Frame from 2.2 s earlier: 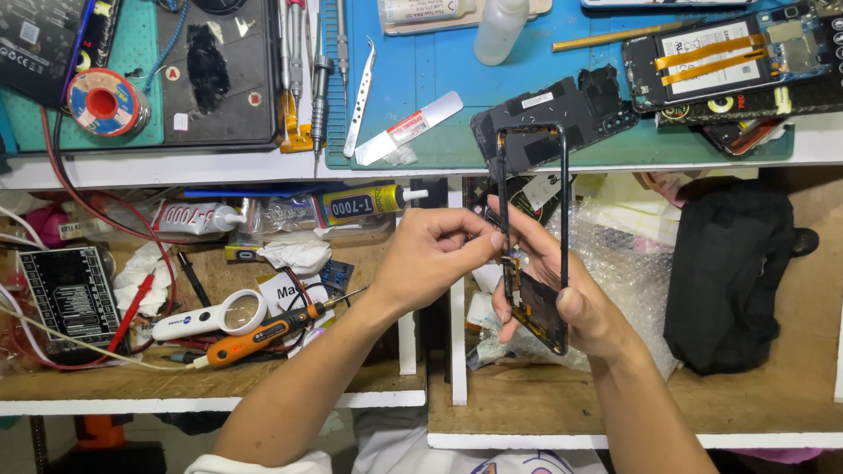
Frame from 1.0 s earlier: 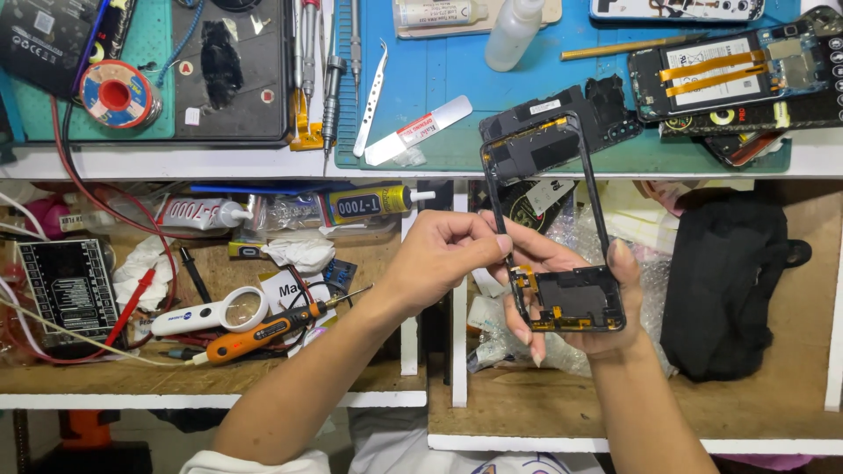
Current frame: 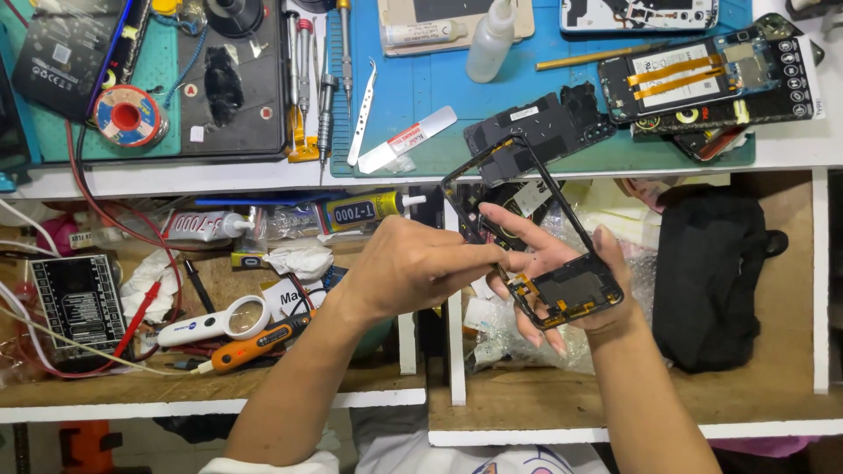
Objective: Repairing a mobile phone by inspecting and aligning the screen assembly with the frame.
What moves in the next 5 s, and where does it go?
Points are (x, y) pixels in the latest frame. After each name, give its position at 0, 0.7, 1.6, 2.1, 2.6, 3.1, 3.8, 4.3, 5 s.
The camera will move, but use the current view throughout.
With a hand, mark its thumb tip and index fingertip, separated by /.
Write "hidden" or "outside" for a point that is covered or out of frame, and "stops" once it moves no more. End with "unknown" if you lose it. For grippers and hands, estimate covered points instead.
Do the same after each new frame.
black phone mid-frame with orange flex cables: (532, 232) (482, 195) (484, 213) (488, 230) (492, 232) (490, 228) (486, 215) (487, 213) (487, 207)
left hand: (491, 261)/(507, 257) (469, 232)/(484, 230) (481, 245)/(485, 240) (486, 257)/(488, 261) (488, 260)/(492, 263) (489, 260)/(489, 261) (481, 258)/(491, 247) (486, 255)/(490, 253) (487, 267)/(489, 253)
right hand: (598, 230)/(485, 210) (557, 232)/(507, 225) (532, 235)/(511, 263) (526, 237)/(510, 272) (529, 238)/(510, 271) (527, 236)/(511, 271) (536, 236)/(521, 269) (540, 237)/(525, 270) (548, 238)/(521, 261)

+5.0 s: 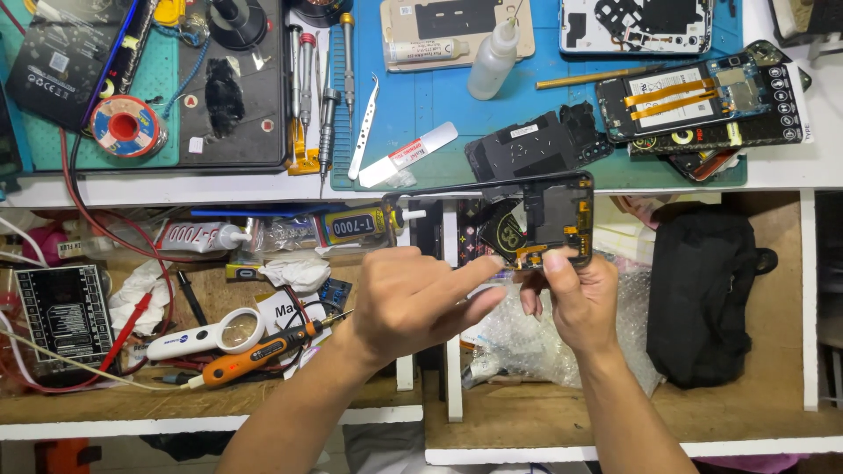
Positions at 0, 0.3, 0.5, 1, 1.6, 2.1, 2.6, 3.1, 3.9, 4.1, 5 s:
black phone mid-frame with orange flex cables: (493, 224) (545, 212) (539, 233) (503, 267) (508, 262) (509, 233) (492, 234) (491, 236) (487, 239) (484, 241) (507, 233)
left hand: (495, 285)/(497, 271) (487, 275)/(466, 302) (503, 264)/(503, 263) (506, 271)/(507, 264) (512, 277)/(507, 271) (501, 269)/(509, 247) (505, 279)/(511, 276) (507, 279)/(512, 278) (502, 273)/(510, 276) (502, 273)/(506, 279) (498, 272)/(507, 268)
right hand: (551, 254)/(524, 277) (580, 259)/(549, 269) (572, 270)/(553, 274) (543, 282)/(521, 270) (553, 284)/(526, 267) (556, 268)/(534, 286) (547, 260)/(537, 292) (543, 258)/(533, 295) (533, 260)/(521, 298) (530, 262)/(519, 298) (553, 271)/(532, 296)

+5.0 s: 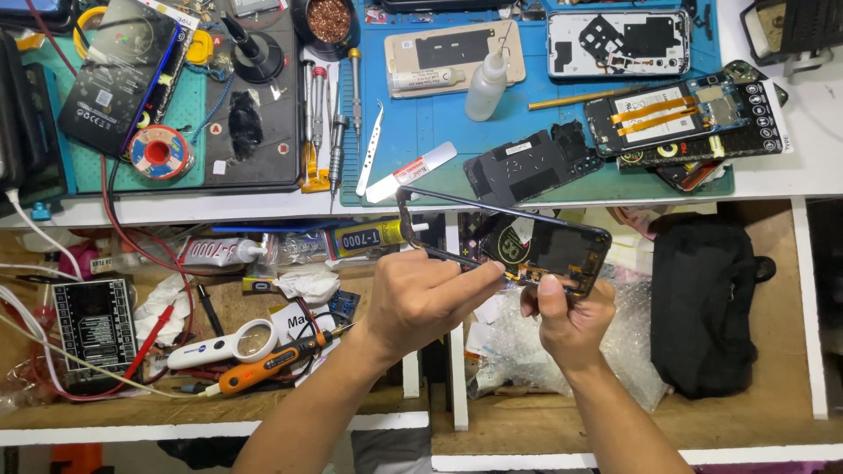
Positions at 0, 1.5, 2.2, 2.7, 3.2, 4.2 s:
black phone mid-frame with orange flex cables: (502, 241) (509, 221) (492, 250) (501, 231) (495, 226) (484, 232)
left hand: (493, 275)/(500, 271) (486, 252)/(486, 260) (489, 258)/(484, 260) (489, 257)/(489, 263) (477, 261)/(488, 254) (482, 275)/(499, 272)
right hand: (547, 276)/(529, 301) (530, 266)/(511, 274) (515, 269)/(501, 276) (521, 272)/(510, 277) (523, 271)/(515, 287) (513, 272)/(507, 298)

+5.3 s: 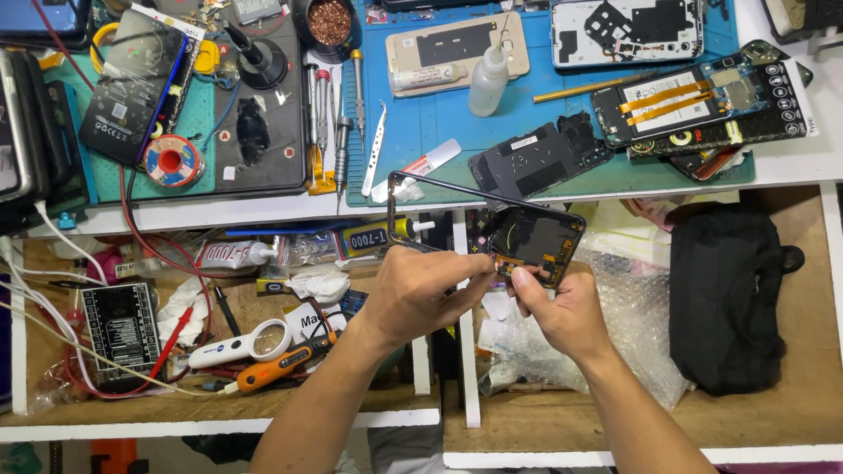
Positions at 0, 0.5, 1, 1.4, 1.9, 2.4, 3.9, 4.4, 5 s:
black phone mid-frame with orange flex cables: (485, 228) (485, 227) (497, 224) (504, 226) (517, 224) (507, 251) (516, 224) (505, 229) (504, 230)
left hand: (486, 268)/(496, 271) (488, 268)/(497, 273) (489, 266)/(497, 255) (479, 256)/(488, 263) (483, 275)/(478, 279) (493, 258)/(496, 268) (487, 266)/(501, 253) (476, 265)/(499, 265) (472, 268)/(495, 273)
right hand: (514, 270)/(514, 301) (514, 271)/(513, 303) (525, 266)/(516, 286) (532, 272)/(524, 285) (542, 274)/(531, 283) (528, 275)/(520, 284) (543, 271)/(528, 284) (539, 267)/(521, 284) (538, 269)/(520, 282)

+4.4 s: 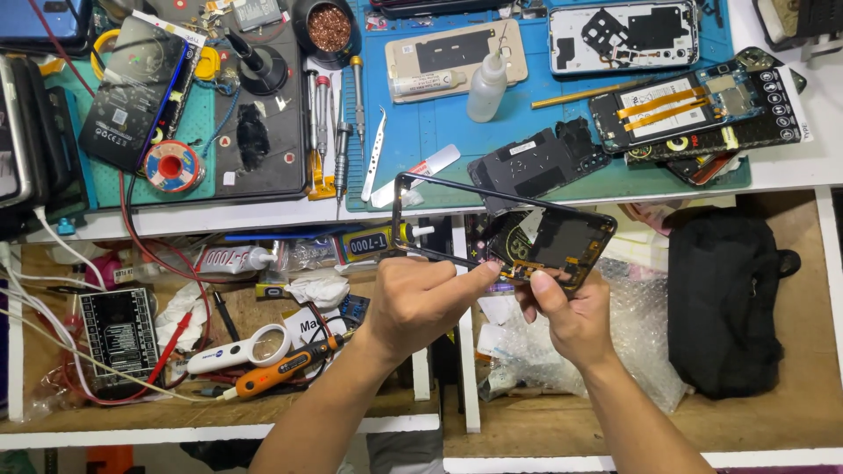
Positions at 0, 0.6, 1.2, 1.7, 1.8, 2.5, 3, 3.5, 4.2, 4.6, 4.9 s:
black phone mid-frame with orange flex cables: (503, 233) (503, 234) (506, 232) (496, 234) (498, 234) (498, 247) (496, 247) (494, 244) (493, 247) (494, 252) (500, 254)
left hand: (475, 270)/(498, 270) (471, 273)/(493, 277) (446, 304)/(450, 280) (423, 286)/(437, 301) (425, 297)/(438, 305) (479, 277)/(496, 282) (477, 282)/(496, 279) (475, 274)/(492, 278) (479, 280)/(491, 284) stops
right hand: (538, 271)/(520, 288) (536, 273)/(518, 285) (538, 274)/(520, 289) (534, 271)/(517, 287) (534, 268)/(520, 288) (532, 284)/(523, 301) (531, 280)/(517, 297) (531, 277)/(515, 294) (528, 277)/(515, 292) (532, 284)/(519, 303) (532, 290)/(519, 308)

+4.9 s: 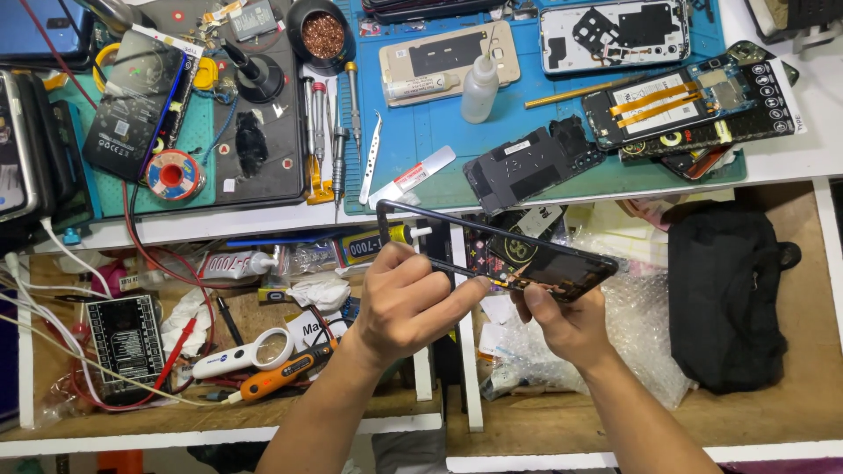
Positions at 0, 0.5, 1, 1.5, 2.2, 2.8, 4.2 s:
black phone mid-frame with orange flex cables: (495, 252) (496, 267) (509, 255) (512, 232) (500, 220) (486, 223) (491, 230)
left hand: (471, 281)/(483, 285) (470, 277)/(483, 286) (479, 294)/(471, 306) (479, 285)/(482, 308) (464, 274)/(453, 237) (471, 276)/(483, 273) (474, 273)/(501, 273)
right hand: (529, 286)/(517, 304) (531, 289)/(517, 300) (535, 286)/(519, 289) (544, 276)/(526, 291) (538, 260)/(517, 274) (527, 261)/(510, 278) (528, 269)/(516, 292)

